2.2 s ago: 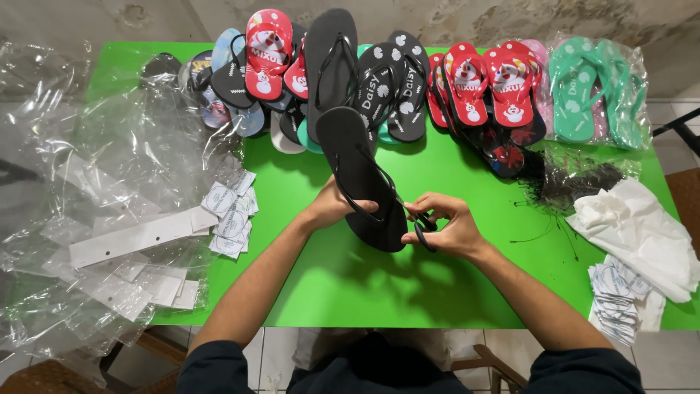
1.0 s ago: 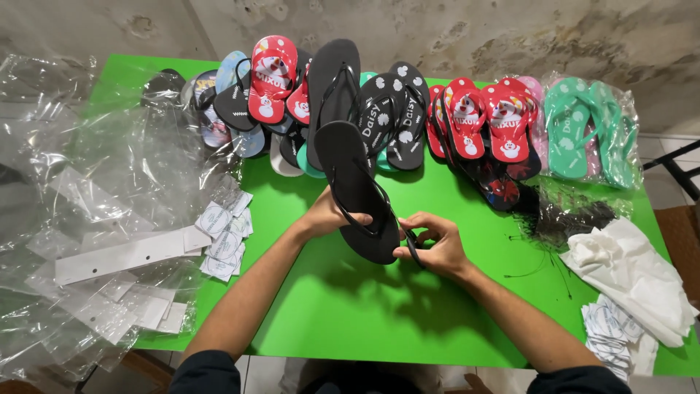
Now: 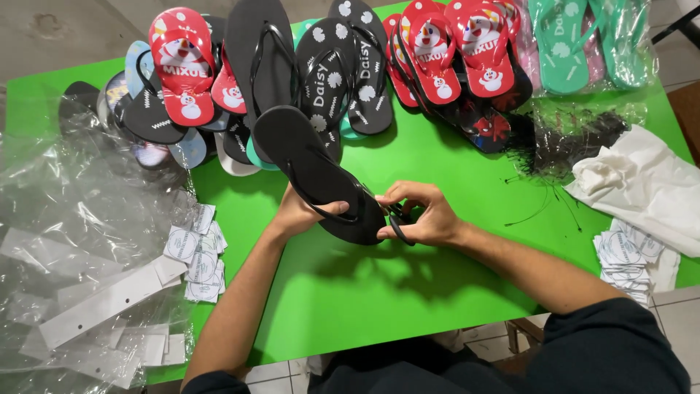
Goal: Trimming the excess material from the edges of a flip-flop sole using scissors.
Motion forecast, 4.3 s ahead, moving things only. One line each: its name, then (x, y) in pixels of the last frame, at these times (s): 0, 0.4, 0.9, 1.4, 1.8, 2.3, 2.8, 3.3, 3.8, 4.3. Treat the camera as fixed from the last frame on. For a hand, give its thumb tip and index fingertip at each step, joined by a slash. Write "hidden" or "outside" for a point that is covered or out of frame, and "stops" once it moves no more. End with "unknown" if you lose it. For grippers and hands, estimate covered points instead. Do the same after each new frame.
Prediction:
plain black flip-flop: (318, 175) (316, 180) (315, 177) (317, 177) (312, 173) (312, 172) (311, 171) (310, 170) (308, 169) (305, 167)
left hand: (349, 206)/(339, 181) (346, 208)/(334, 190) (347, 207)/(334, 189) (347, 208)/(337, 190) (345, 203)/(337, 183) (342, 203)/(335, 183) (341, 201)/(334, 182) (341, 201)/(333, 180) (339, 200)/(332, 180) (336, 195)/(331, 178)

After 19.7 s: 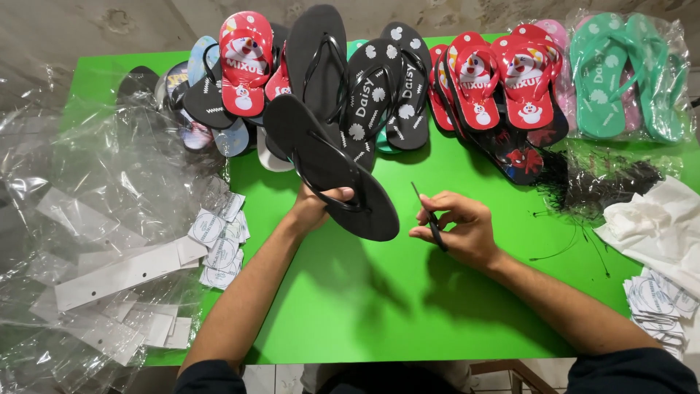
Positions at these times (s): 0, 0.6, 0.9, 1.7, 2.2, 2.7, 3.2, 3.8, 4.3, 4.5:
small black-handled scissors: (429, 216) (421, 229) (422, 230) (424, 228) (424, 230) (421, 227) (422, 228) (419, 223) (425, 218) (431, 216)
right hand: (413, 231)/(419, 203) (406, 249)/(413, 218) (405, 249)/(414, 220) (406, 240)/(411, 213) (408, 234)/(408, 217) (407, 236)/(410, 217) (408, 233)/(408, 218) (404, 233)/(407, 200) (407, 224)/(408, 207) (413, 222)/(412, 204)

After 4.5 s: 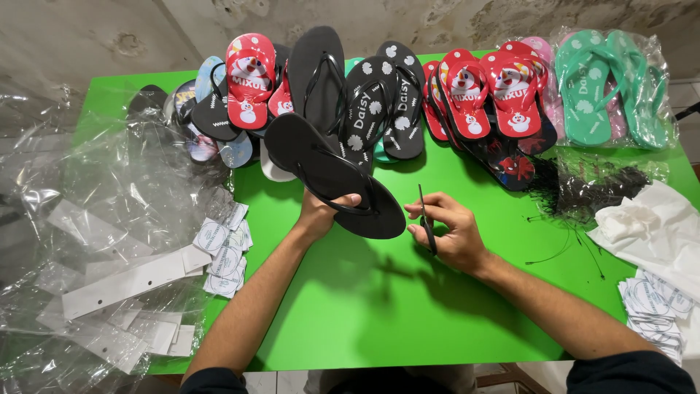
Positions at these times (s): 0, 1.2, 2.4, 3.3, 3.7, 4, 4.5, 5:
left hand: (362, 195)/(352, 181) (360, 196)/(351, 179) (368, 212)/(357, 183) stops
right hand: (410, 226)/(409, 209) (412, 229)/(420, 210) (414, 234)/(426, 215) (416, 231)/(427, 221) stops

